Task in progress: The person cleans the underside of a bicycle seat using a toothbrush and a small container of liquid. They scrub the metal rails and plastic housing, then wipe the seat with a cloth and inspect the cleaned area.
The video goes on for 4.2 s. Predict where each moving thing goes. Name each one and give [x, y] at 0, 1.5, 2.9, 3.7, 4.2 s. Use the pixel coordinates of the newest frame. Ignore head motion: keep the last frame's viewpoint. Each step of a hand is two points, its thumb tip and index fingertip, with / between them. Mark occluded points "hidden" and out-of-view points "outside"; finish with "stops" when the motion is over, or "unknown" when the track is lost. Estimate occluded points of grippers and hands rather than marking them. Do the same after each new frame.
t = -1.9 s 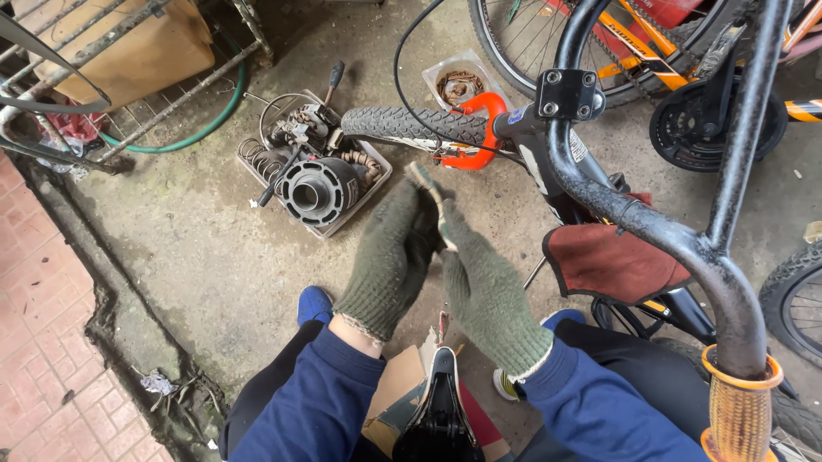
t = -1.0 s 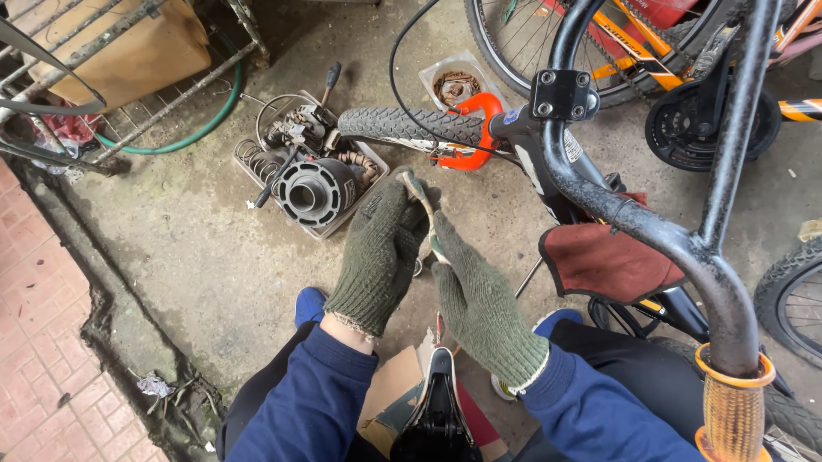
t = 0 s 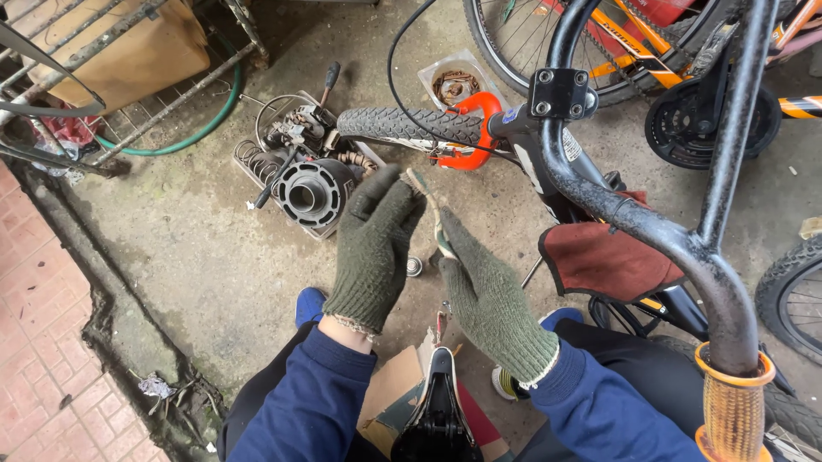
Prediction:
left hand: [403, 188]/[394, 166] [426, 195]/[424, 180] [392, 185]/[395, 165] [391, 191]/[393, 173] [407, 194]/[407, 176]

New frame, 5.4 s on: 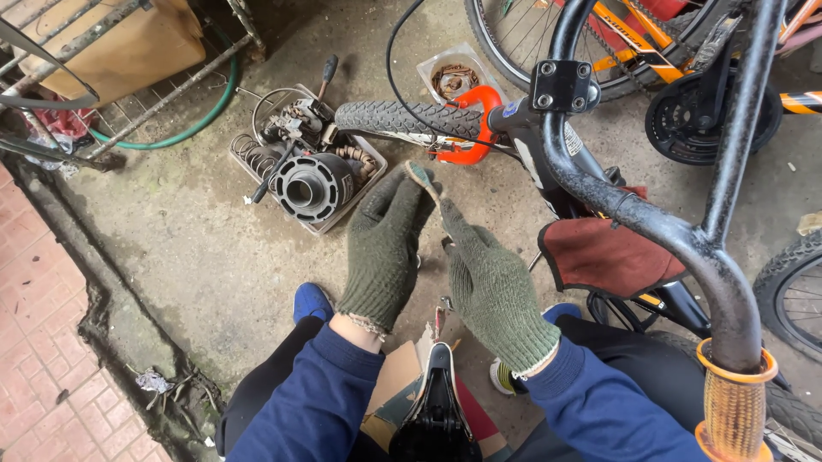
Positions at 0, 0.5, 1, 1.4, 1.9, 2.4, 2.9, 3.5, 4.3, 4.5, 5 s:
left hand: [413, 184]/[413, 166] [401, 177]/[400, 164] [395, 182]/[398, 177] [385, 184]/[395, 174] [403, 177]/[407, 184] [410, 189]/[413, 182] [410, 195]/[417, 185] [411, 189]/[419, 174] [389, 180]/[388, 158] [411, 184]/[410, 163] [391, 175]/[392, 158]
right hand: [446, 256]/[450, 223] [444, 259]/[451, 230] [433, 263]/[443, 237] [436, 265]/[446, 236] [441, 262]/[432, 232] [445, 251]/[439, 218] [445, 245]/[442, 213] [449, 249]/[446, 214] [442, 259]/[434, 226] [445, 246]/[446, 215] [440, 260]/[436, 227]

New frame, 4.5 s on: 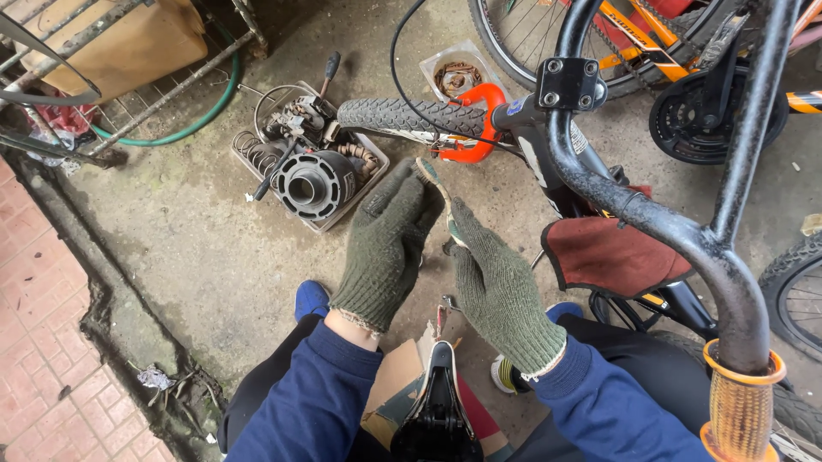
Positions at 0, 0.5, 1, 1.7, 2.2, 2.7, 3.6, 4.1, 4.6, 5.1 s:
white and green toothbrush: [450, 212] [438, 223] [439, 219] [445, 212] [439, 216] [434, 222] [444, 214] [448, 208] [452, 212] [455, 209]
left hand: [412, 184]/[412, 163] [393, 174]/[394, 158] [401, 182]/[401, 165] [414, 190]/[412, 176] [403, 179]/[406, 168] [391, 179]/[394, 165] [415, 186]/[414, 177] [420, 192]/[418, 178] [419, 187]/[401, 159] [421, 186]/[403, 156]
right hand: [447, 246]/[448, 215] [442, 261]/[437, 227] [447, 259]/[439, 219] [451, 251]/[442, 215] [441, 260]/[436, 218] [440, 263]/[432, 226] [453, 253]/[440, 215] [453, 249]/[440, 207] [458, 247]/[451, 209] [459, 238]/[458, 216]

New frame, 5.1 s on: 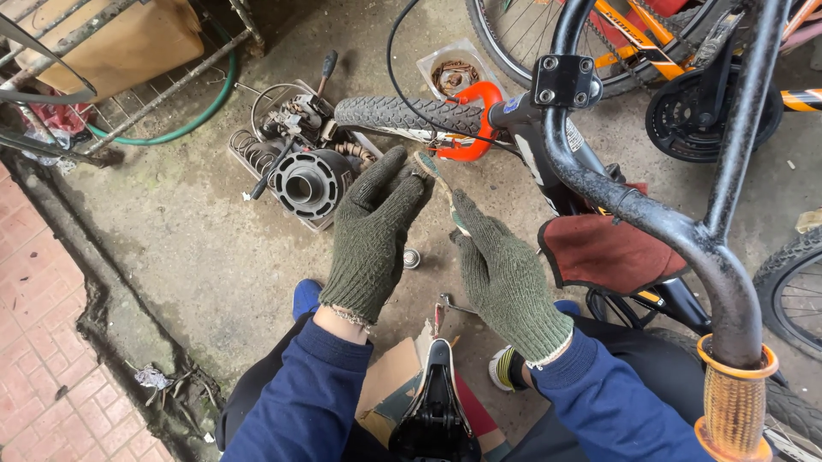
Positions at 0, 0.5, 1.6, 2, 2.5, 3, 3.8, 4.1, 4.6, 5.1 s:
white and green toothbrush: [452, 207] [450, 208] [449, 210] [450, 207] [450, 204] [444, 214] [452, 207] [449, 208] [437, 216] [450, 207]
left hand: [417, 183]/[400, 154] [406, 180]/[398, 157] [413, 182]/[424, 183] [417, 184]/[426, 178] [413, 181]/[425, 171] [394, 169]/[400, 152] [418, 181]/[427, 178] [419, 179]/[429, 182] [393, 164]/[405, 161] [422, 184]/[432, 186]
right hand: [456, 235]/[455, 214] [457, 240]/[450, 209] [447, 250]/[446, 211] [444, 244]/[451, 212] [461, 247]/[456, 208] [442, 252]/[445, 221] [452, 241]/[451, 205] [450, 246]/[448, 211] [444, 257]/[433, 220] [450, 244]/[451, 207]

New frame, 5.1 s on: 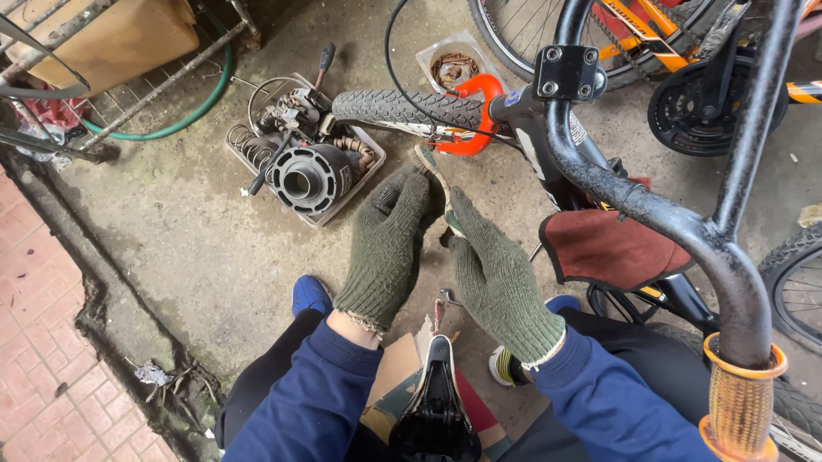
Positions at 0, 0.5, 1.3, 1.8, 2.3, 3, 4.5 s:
white and green toothbrush: [448, 203] [432, 211] [444, 205] [437, 211] [439, 212] [444, 203] [440, 213]
left hand: [421, 180]/[430, 181] [396, 164]/[407, 159] [419, 172]/[426, 171] [408, 166]/[424, 167] [386, 156]/[400, 150] [416, 185]/[427, 181] [408, 180]/[425, 177]
right hand: [448, 241]/[450, 203] [441, 257]/[428, 217] [449, 243]/[445, 203] [446, 259]/[439, 217] [446, 255]/[441, 221] [445, 238]/[439, 205] [446, 248]/[439, 212]

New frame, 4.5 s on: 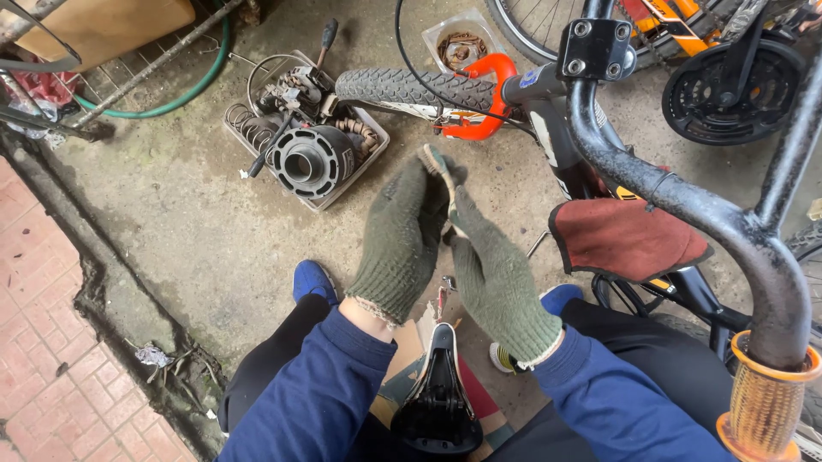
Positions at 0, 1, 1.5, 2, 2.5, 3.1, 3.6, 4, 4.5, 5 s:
white and green toothbrush: [453, 201] [464, 207] [481, 217] [481, 242] [476, 279] stops
black bicycle saddle: [438, 395] [438, 395] [438, 395] [438, 395] [438, 395] [438, 395] [444, 382] [446, 394] [451, 342] [480, 204]
small metal nut: hidden [369, 133] [404, 153] [437, 171] [447, 258] [459, 351] [436, 319] [436, 307] [435, 291] [441, 239]
left hand: [418, 168]/[435, 165] [358, 139]/[368, 130] [403, 151]/[396, 131] [430, 173]/[430, 155] [445, 238]/[444, 217] [458, 353]/[449, 313] [431, 325]/[424, 291] [441, 335]/[441, 307] [437, 299]/[433, 273] [435, 195]/[457, 185]
right hand: [455, 239]/[449, 202] [475, 238]/[470, 197] [478, 237]/[483, 219] [489, 251]/[502, 233] [476, 260]/[482, 240] [473, 366]/[458, 347] [448, 409]/[468, 356] [438, 408]/[437, 390] [452, 342]/[460, 294] [485, 207]/[517, 154]

